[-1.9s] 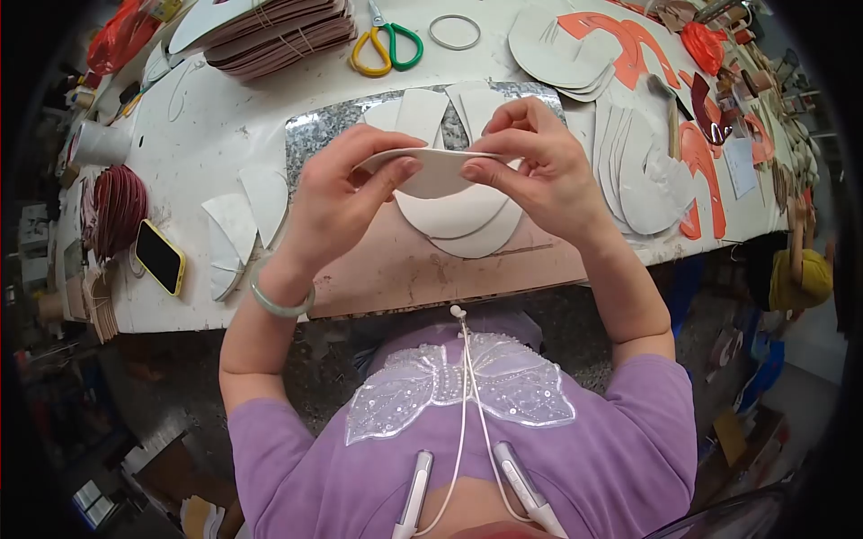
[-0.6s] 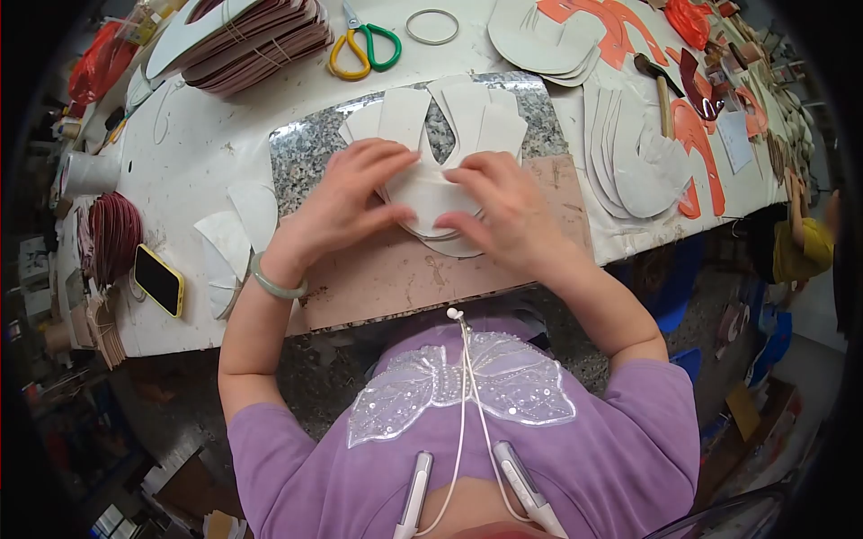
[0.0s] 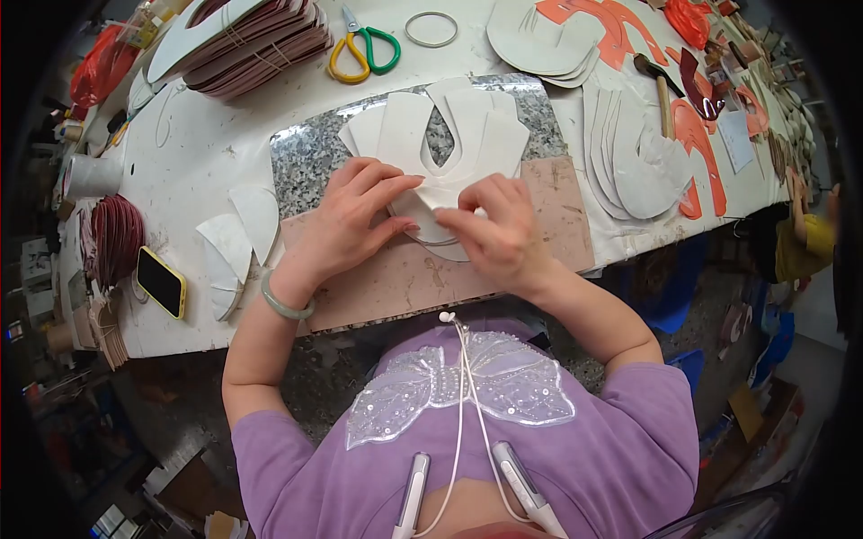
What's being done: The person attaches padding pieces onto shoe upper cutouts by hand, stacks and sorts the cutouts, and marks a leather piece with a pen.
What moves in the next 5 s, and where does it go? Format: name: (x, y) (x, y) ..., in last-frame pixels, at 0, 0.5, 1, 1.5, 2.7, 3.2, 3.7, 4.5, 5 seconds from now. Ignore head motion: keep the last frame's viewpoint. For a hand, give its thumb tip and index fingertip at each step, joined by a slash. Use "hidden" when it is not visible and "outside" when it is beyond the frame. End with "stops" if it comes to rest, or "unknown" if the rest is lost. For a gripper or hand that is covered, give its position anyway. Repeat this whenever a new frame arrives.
white half-moon padding piece: (431, 216) (455, 248) (457, 258) (454, 262) (451, 260) (479, 260) (491, 260) (501, 250) (683, 191)
white half-moon padding piece: hidden hidden hidden hidden hidden (614, 291) (559, 206) (577, 203) (577, 203)
white U-shaped shoe upper cutout: (434, 186) (454, 232) (457, 236) (458, 235) (457, 236) (467, 238) (484, 232) (497, 220) (681, 177)
left hand: (408, 224)/(416, 191) (427, 274)/(439, 258) (429, 268)/(437, 250) (420, 252)/(430, 239) (368, 239)/(359, 201) (439, 287)/(452, 239) (470, 293)/(490, 221) (471, 287)/(478, 220) (492, 276)/(503, 220)
right hand: (454, 221)/(442, 211) (498, 257)/(482, 247) (483, 268)/(464, 255) (481, 265)/(465, 255) (478, 256)/(472, 239) (613, 296)/(618, 284) (570, 221)/(576, 204) (534, 216)/(543, 211) (644, 165)/(668, 154)

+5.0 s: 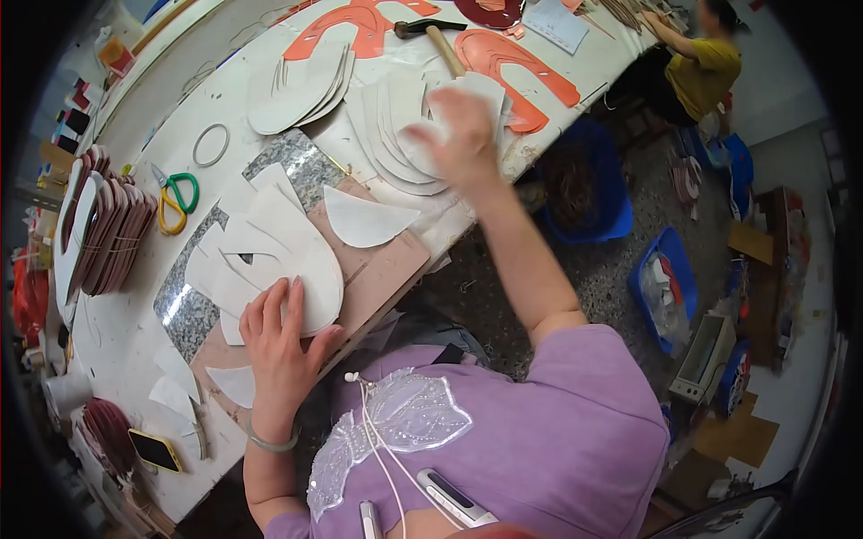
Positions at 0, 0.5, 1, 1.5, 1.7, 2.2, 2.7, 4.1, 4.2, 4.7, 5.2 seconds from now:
white half-moon padding piece: (364, 220) (364, 220) (364, 220) (353, 218) (340, 227) (338, 309) (297, 330) (305, 323) (306, 322) (290, 347) (290, 338)
white U-shaped shoe upper cutout: (299, 269) (290, 268) (260, 51) (305, 85) stops
white U-shaped shoe upper cutout: hidden hidden (276, 294) (276, 313) (246, 348) (246, 348) (246, 348) (271, 333) (271, 331) (257, 351) (271, 327)
left hand: (329, 327)/(298, 281) (256, 310)/(251, 287) (303, 322)/(260, 280) (303, 342)/(284, 290) (329, 272)/(298, 218) (330, 340)/(318, 306) (280, 347)/(280, 330) (344, 373)/(314, 340) (331, 382)/(299, 347) (293, 372)/(244, 332) (293, 364)/(258, 315)
right hand: (411, 130)/(427, 100) (350, 259)/(310, 199) (273, 80)/(256, 64) (377, 232)/(371, 197) (379, 236)/(363, 198) (353, 309)/(289, 263) (301, 310)/(291, 296) (307, 301)/(300, 277) (312, 287)/(307, 259) (296, 328)/(290, 337) (333, 326)/(319, 332)

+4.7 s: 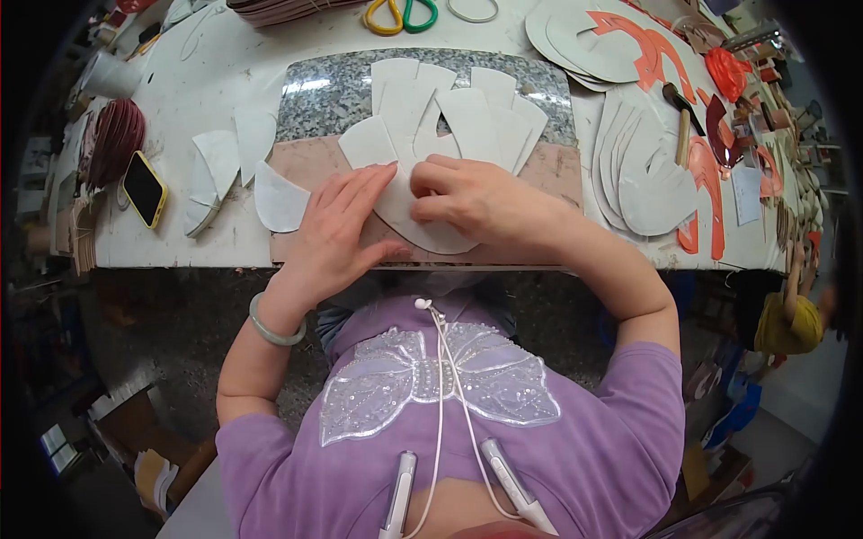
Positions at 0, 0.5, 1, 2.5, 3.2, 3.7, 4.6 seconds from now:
white half-moon padding piece: (279, 201) (279, 201) (279, 201) (269, 173) (396, 191) (408, 245) (440, 238)
white half-moon padding piece: (429, 226) (430, 217) (483, 255) (662, 201) stops
white U-shaped shoe upper cutout: (411, 202) (438, 194) (504, 207) (656, 188) stops
left hand: (404, 249)/(402, 171) (407, 241)/(430, 171) (432, 238)/(451, 209) (260, 188)/(247, 161) (405, 218)/(417, 194) (388, 245)/(412, 201) (419, 243)/(432, 228)
right hand: (450, 216)/(441, 219) (483, 247)/(470, 240) (523, 284)/(511, 245) (537, 367)/(510, 351) (446, 218)/(438, 189) (465, 223)/(456, 212) (473, 230)/(467, 229)

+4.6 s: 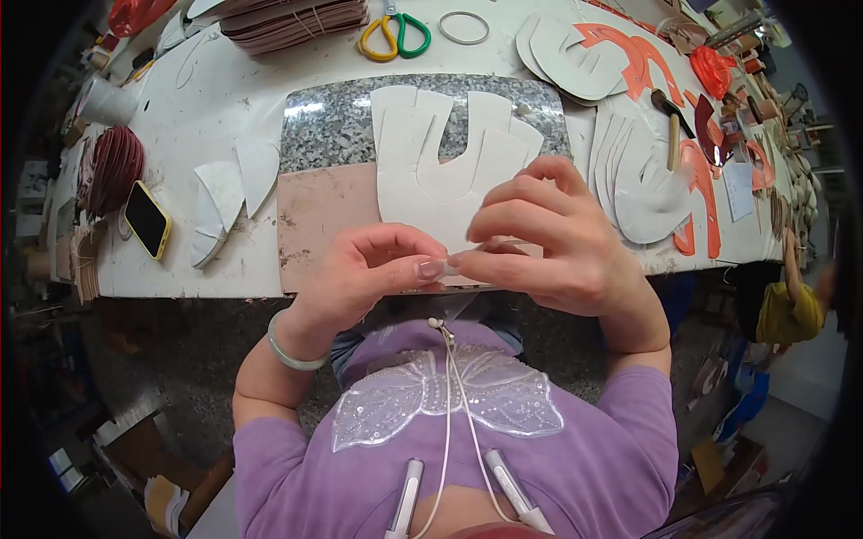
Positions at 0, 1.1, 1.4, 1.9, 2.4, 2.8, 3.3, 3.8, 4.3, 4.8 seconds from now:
white half-moon padding piece: (452, 267) (452, 259) (441, 228) (440, 234) (437, 235) (455, 236) (458, 240) (443, 229) (460, 251) (453, 250)
left hand: (433, 273)/(443, 257) (433, 259)/(444, 250) (412, 225)/(424, 215) (433, 250)/(438, 239) (429, 251)/(428, 241) (428, 249)/(428, 238) (439, 249)/(438, 238) (427, 244)/(426, 236) (422, 244)/(417, 229) (457, 272)/(454, 245)
right hand: (484, 258)/(479, 258) (472, 248)/(467, 240) (462, 240)/(462, 232) (467, 240)/(456, 235) (465, 245)/(455, 238) (480, 242)/(470, 237) (472, 252)/(463, 242) (460, 261)/(452, 242) (528, 244)/(521, 234) (479, 275)/(476, 256)

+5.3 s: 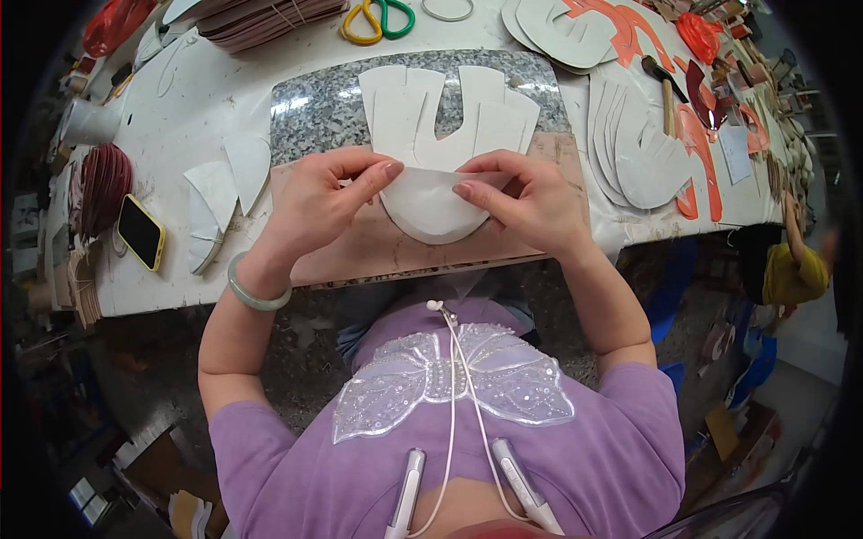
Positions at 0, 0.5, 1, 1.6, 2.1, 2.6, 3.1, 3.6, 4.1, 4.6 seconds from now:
white half-moon padding piece: (437, 202) (428, 201) (440, 202) (420, 206) (418, 206) (414, 204) (450, 206) (470, 208) (543, 182) (650, 150)
white U-shaped shoe upper cutout: (442, 159) (442, 159) (442, 159) (420, 171) (420, 168) (422, 166) (450, 173) (446, 171) (623, 105) (639, 137)
left hand: (389, 186)/(390, 177) (392, 183)/(389, 159) (386, 185)/(383, 168) (378, 218)/(392, 140) (387, 226)/(414, 122) (391, 229)/(423, 126) (374, 218)/(413, 146) (383, 231)/(418, 170) (354, 224)/(357, 153) (225, 226)/(198, 214)
right hand: (467, 196)/(466, 178) (460, 209)/(466, 180) (490, 214)/(496, 188) (425, 197)/(418, 185) (425, 208)/(419, 195) (427, 198)/(435, 186) (541, 317)/(535, 309) (467, 254)/(442, 204) (638, 167)/(665, 132) (624, 179)/(630, 146)

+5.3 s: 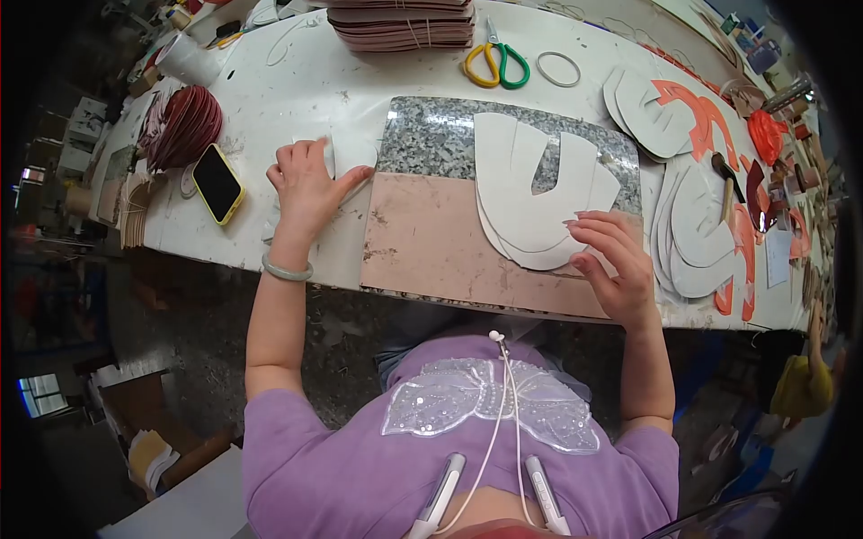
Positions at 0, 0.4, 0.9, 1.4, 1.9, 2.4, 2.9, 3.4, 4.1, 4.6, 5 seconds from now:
stack of white half-moon padding pieces: (348, 162) (345, 135) (433, 187) (464, 225) (471, 225) (476, 247) (475, 261) (466, 205) (492, 210) (430, 194) (430, 194)
white half-moon padding piece: hidden hidden hidden hidden hidden hidden hidden hidden (510, 207) (562, 244) (539, 206)
left hand: (365, 171)/(326, 157) (351, 163)/(328, 147) (445, 229)/(444, 170) (453, 246)/(458, 210) (447, 243)/(455, 206) (456, 265)/(474, 227) (449, 265)/(471, 229) (437, 223)/(447, 189) (476, 256)/(480, 203) (410, 189)/(409, 144) (520, 182)/(524, 171)
right hand: (569, 264)/(572, 236) (514, 266)/(512, 242) (469, 217)/(467, 181) (500, 229)/(500, 189) (491, 249)/(489, 233) (495, 267)/(493, 256) (492, 271)/(490, 267) (562, 318)/(564, 308) (498, 240)/(507, 229) (583, 229)/(586, 226) (570, 217)/(569, 201)

